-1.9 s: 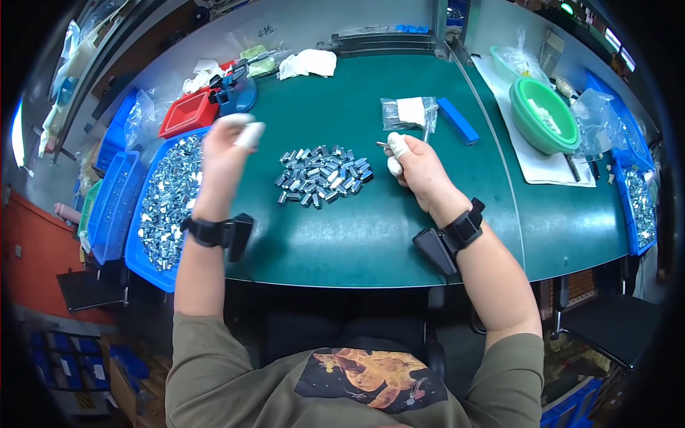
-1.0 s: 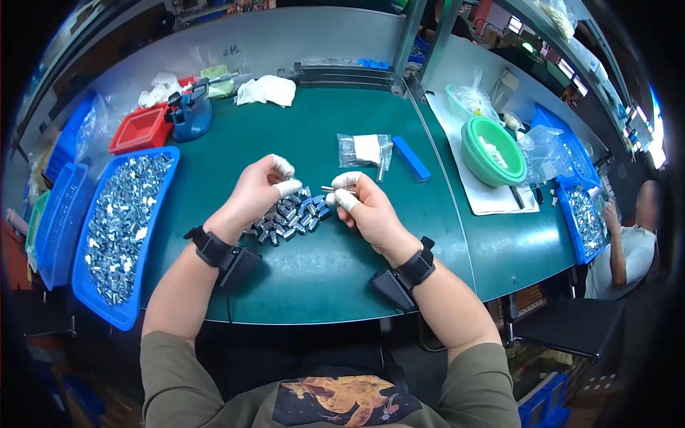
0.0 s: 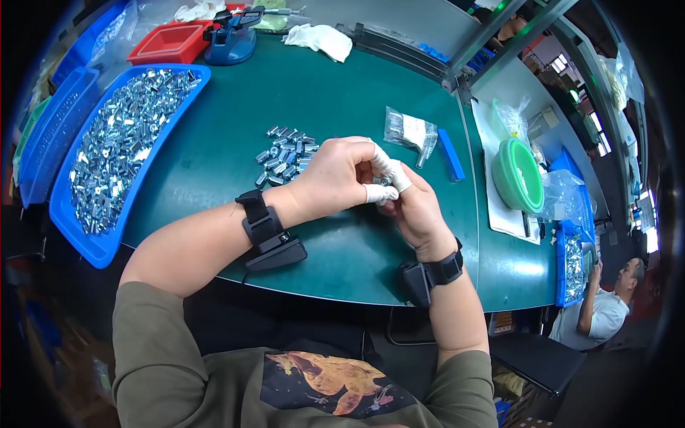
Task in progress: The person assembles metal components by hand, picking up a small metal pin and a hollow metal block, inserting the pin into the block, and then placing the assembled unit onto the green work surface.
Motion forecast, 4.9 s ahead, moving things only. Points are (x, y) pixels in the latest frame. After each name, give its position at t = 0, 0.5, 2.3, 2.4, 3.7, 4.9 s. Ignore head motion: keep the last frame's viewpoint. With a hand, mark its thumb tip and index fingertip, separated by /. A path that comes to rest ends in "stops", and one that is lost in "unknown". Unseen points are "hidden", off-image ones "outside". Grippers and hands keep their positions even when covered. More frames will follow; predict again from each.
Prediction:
thin metal pin: hidden hidden (376, 178) (376, 178) (384, 159) hidden
left hand: (388, 189)/(384, 174) (386, 179)/(381, 165) (366, 166)/(367, 157) (365, 170)/(365, 162) (176, 56)/(161, 62) (373, 176)/(393, 157)
right hand: (395, 163)/(379, 169) (393, 171)/(373, 175) (386, 175)/(374, 180) (385, 176)/(373, 182) (396, 159)/(381, 173) (387, 172)/(374, 180)

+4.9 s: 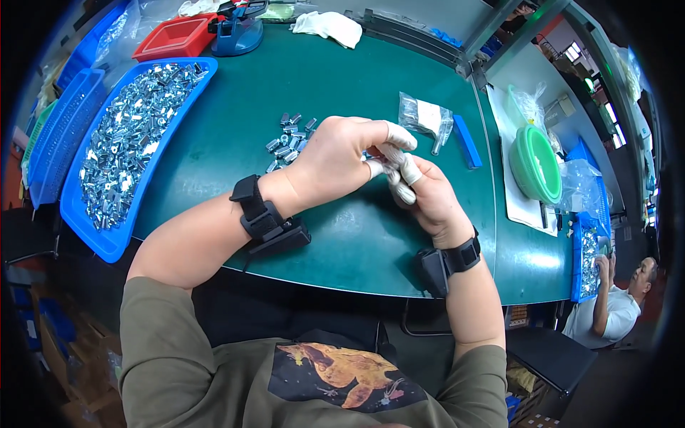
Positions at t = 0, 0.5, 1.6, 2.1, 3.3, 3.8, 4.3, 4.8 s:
thin metal pin: hidden (400, 153) (393, 147) (393, 160) (405, 145) (395, 145) (386, 143) (387, 142)
hollow metal block: hidden hidden (383, 142) (387, 156) (275, 71) (281, 90) hidden hidden
left hand: (387, 162)/(407, 142) (366, 94)/(370, 74) (383, 136)/(380, 133) (386, 162)/(382, 150) (216, 47)/(204, 40) (287, 100)/(284, 91) (234, 68)/(226, 62) (344, 127)/(350, 117)
right hand: (401, 157)/(388, 166) (409, 152)/(394, 162) (398, 155)/(389, 152) (400, 158)/(389, 170) (418, 145)/(403, 158) (407, 144)/(393, 157) (398, 144)/(387, 152) (398, 148)/(389, 147)

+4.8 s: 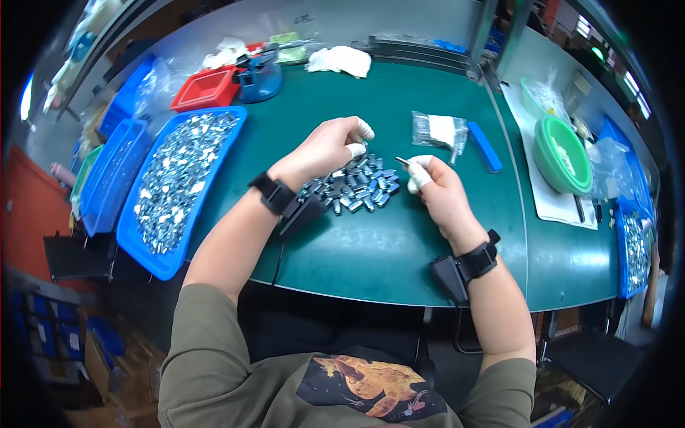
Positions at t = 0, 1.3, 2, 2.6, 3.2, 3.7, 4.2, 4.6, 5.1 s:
thin metal pin: (402, 162) (392, 163) (400, 160) (402, 164) (401, 168) (410, 169) (414, 167) (417, 166) (419, 161)
hollow metal block: hidden hidden hidden (348, 157) (390, 148) (399, 166) (406, 170) (404, 163) hidden
left hand: (363, 154)/(368, 144) (380, 166)/(378, 157) (331, 157)/(332, 153) (345, 158)/(346, 154) (389, 150)/(393, 141) (398, 165)/(394, 159) (407, 184)/(407, 165) (406, 173)/(404, 157) (206, 108)/(192, 114)
right hand: (412, 166)/(406, 166) (397, 160)/(389, 178) (404, 167)/(396, 177) (411, 169)/(403, 170) (410, 175)/(401, 174) (417, 168)/(408, 170) (425, 164)/(415, 186) (423, 165)/(414, 184) (428, 158)/(419, 175)

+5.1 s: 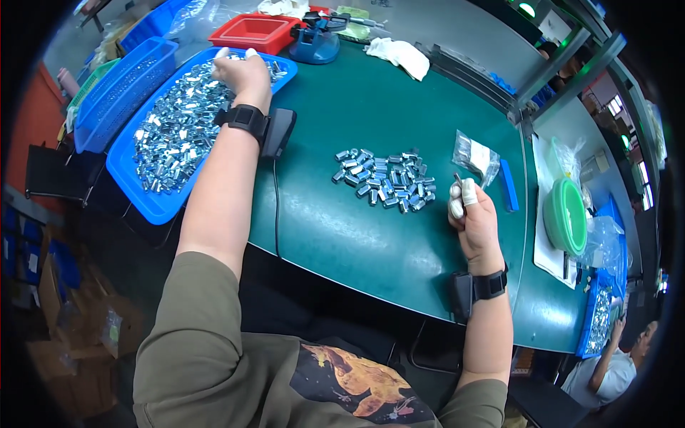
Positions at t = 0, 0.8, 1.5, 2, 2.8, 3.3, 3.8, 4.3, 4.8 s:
thin metal pin: (458, 180) (447, 178) (449, 185) (449, 181) (449, 175) (441, 179) (448, 182) (455, 180) (458, 176)
hollow metal block: hidden (443, 147) (445, 178) (452, 196) hidden hidden hidden hidden hidden
hollow metal block: hidden hidden hidden hidden (408, 151) (431, 171) (444, 176) (439, 145) hidden
left hand: (253, 49)/(235, 51) (443, 155)/(446, 150) (445, 182)/(445, 174) (447, 204)/(446, 191) (401, 155)/(402, 146) (429, 175)/(433, 165) (445, 185)/(446, 175) (437, 154)/(440, 140) (328, 49)/(316, 38)
right hand: (467, 181)/(453, 193) (453, 184)/(441, 183) (458, 187)/(446, 190) (460, 195)/(444, 192) (456, 184)/(442, 183) (448, 186)/(440, 181) (455, 184)/(444, 186) (462, 181)/(446, 191) (467, 181)/(452, 185)

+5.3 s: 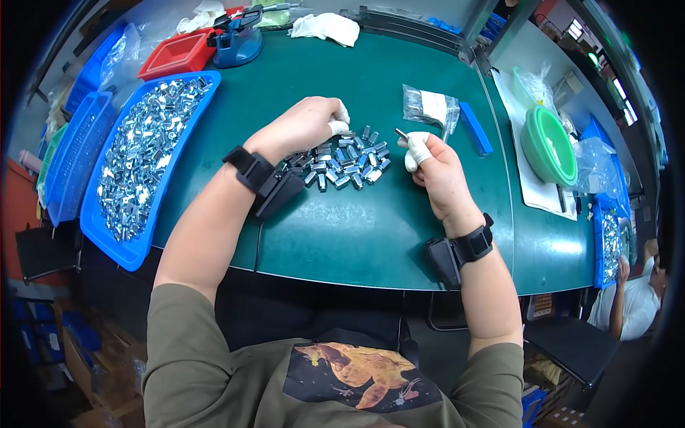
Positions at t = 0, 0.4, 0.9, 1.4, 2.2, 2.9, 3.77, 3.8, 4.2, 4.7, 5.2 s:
thin metal pin: (401, 135) (397, 133) (399, 151) (404, 146) (410, 137) (395, 144) (408, 148) (408, 148) (411, 144) (414, 139) (411, 135)
hollow metal block: (346, 126) (381, 121) (395, 145) (400, 142) hidden hidden hidden hidden hidden hidden hidden
hollow metal block: hidden hidden hidden hidden hidden (381, 139) (395, 145) (395, 145) (402, 163) hidden hidden
left hand: (344, 125)/(347, 117) (376, 113)/(382, 114) (393, 148)/(392, 135) (402, 151)/(395, 138) (342, 83)/(335, 81) (381, 145)/(380, 132) (395, 156)/(394, 142) (396, 156)/(394, 142) (399, 171)/(400, 159) (317, 68)/(308, 63) (316, 75)/(313, 67)
right hand: (414, 138)/(400, 141) (408, 139)/(395, 139) (408, 147)/(400, 164) (418, 133)/(404, 145) (420, 139)/(405, 148) (406, 145)/(399, 144) (415, 140)/(404, 150) (418, 138)/(406, 147) (418, 150)/(402, 155) (426, 135)/(414, 150) (422, 135)/(410, 145)

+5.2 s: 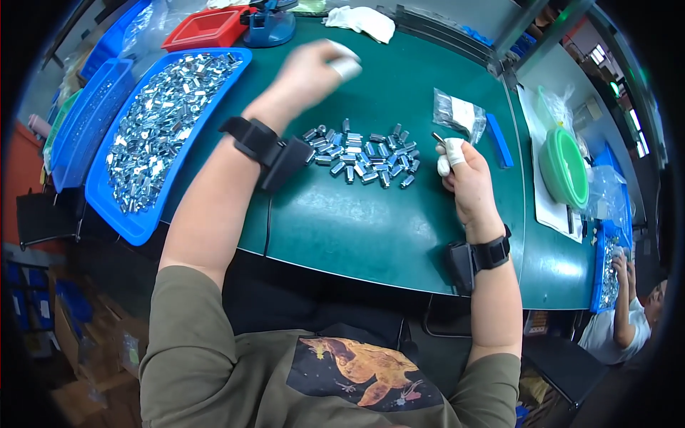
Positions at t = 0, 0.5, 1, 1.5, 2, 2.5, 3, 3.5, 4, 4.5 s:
hollow metal block: hidden hidden hidden (401, 131) (421, 134) (439, 152) hidden hidden hidden hidden
hollow metal block: hidden hidden hidden hidden hidden hidden hidden (353, 124) (430, 136) (433, 143)
left hand: (351, 67)/(349, 58) (407, 123)/(403, 115) (426, 160)/(431, 150) (399, 132)/(396, 120) (416, 138)/(415, 132) (433, 162)/(436, 146) (263, 32)/(250, 29) (352, 129)/(340, 117) (426, 136)/(429, 130) (429, 146)/(433, 129)
right hand: (450, 141)/(437, 149) (444, 141)/(433, 144) (434, 149)/(424, 163) (445, 141)/(433, 140) (436, 145)/(429, 148) (448, 146)/(435, 166) (454, 143)/(439, 155) (448, 143)/(434, 150) (442, 144)/(433, 143) (447, 146)/(435, 151)

